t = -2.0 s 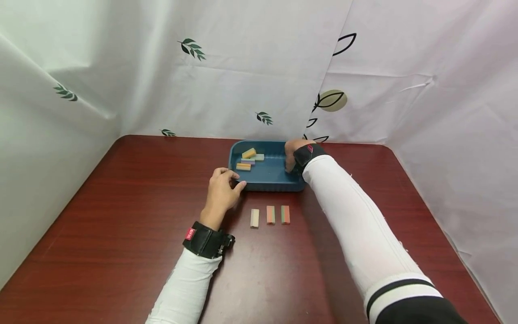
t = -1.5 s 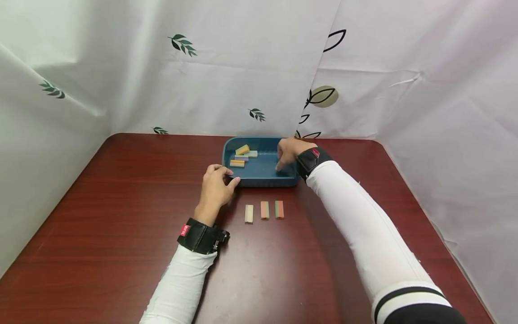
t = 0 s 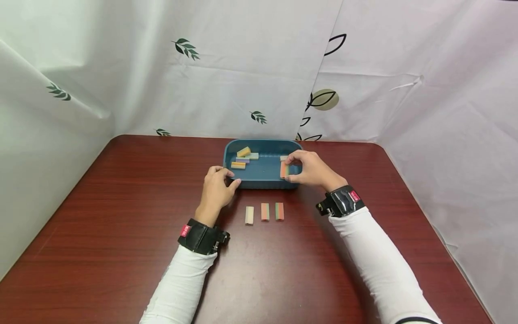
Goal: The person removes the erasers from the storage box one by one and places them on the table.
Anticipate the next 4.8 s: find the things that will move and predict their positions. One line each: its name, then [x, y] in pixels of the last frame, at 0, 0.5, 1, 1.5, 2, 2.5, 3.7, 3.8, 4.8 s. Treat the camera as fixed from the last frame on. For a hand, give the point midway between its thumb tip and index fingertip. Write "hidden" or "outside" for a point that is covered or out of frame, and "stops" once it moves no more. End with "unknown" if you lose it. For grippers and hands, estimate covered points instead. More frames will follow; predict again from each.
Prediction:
orange and green eraser: [284, 170] [290, 181] [293, 192] [294, 203] [294, 205] [296, 206] stops
right hand: [287, 172] [294, 185] [297, 197] [299, 207] [298, 209] [300, 211] [304, 182] [304, 181] [302, 164]

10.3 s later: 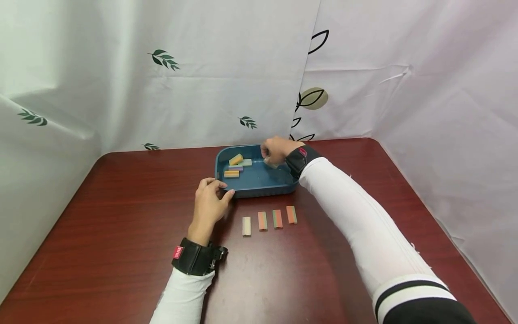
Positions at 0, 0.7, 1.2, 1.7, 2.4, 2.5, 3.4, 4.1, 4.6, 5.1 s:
cream and pale green eraser: [270, 163] [271, 165] [279, 171] [294, 184] [304, 199] [305, 202] [304, 209] [303, 215] stops
right hand: [267, 160] [269, 160] [280, 166] [296, 179] [307, 194] [307, 196] [307, 203] [307, 200] [279, 177] [255, 161]

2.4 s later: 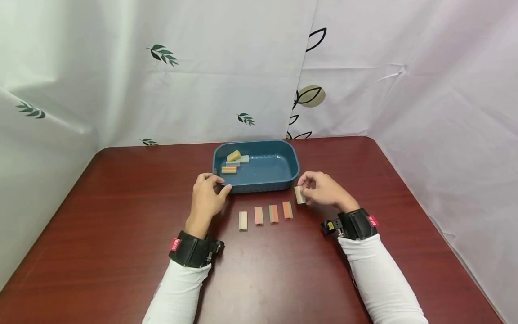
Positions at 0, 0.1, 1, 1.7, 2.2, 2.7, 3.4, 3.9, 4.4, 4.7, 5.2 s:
cream and pale green eraser: [299, 194] [300, 197] [299, 204] [299, 210] stops
right hand: [303, 191] [303, 193] [303, 199] [303, 196] [276, 173] [252, 158] [244, 153] [238, 156] [234, 157] stops

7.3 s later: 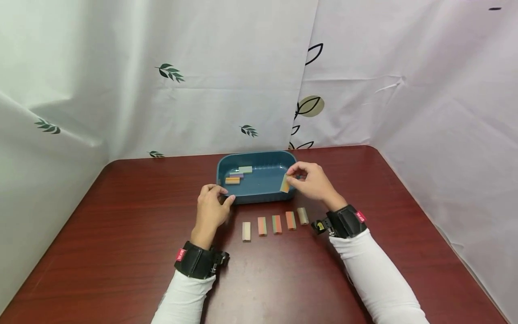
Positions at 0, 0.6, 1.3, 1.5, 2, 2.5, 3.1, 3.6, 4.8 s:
yellow and green eraser: [287, 184] [304, 196] [311, 208] stops
right hand: [289, 178] [306, 189] [315, 202] [314, 203] [313, 202] [300, 184] [262, 164] [250, 173] [243, 173]

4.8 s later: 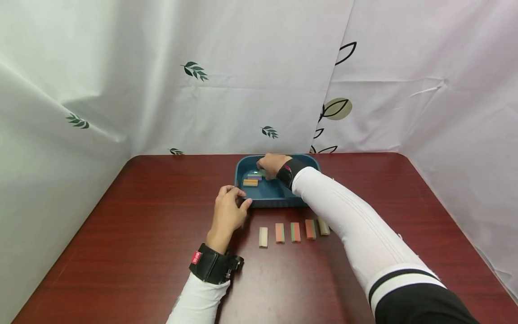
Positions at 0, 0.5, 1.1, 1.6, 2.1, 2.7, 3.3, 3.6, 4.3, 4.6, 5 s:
pale blue-green eraser: [263, 172] [265, 173] [270, 170] [277, 167] [289, 168] [315, 175] [338, 187] [343, 194] [346, 206] [345, 208] [342, 210]
right hand: [262, 175] [266, 177] [271, 172] [276, 168] [286, 170] [314, 176] [337, 188] [344, 198] [348, 206] stops

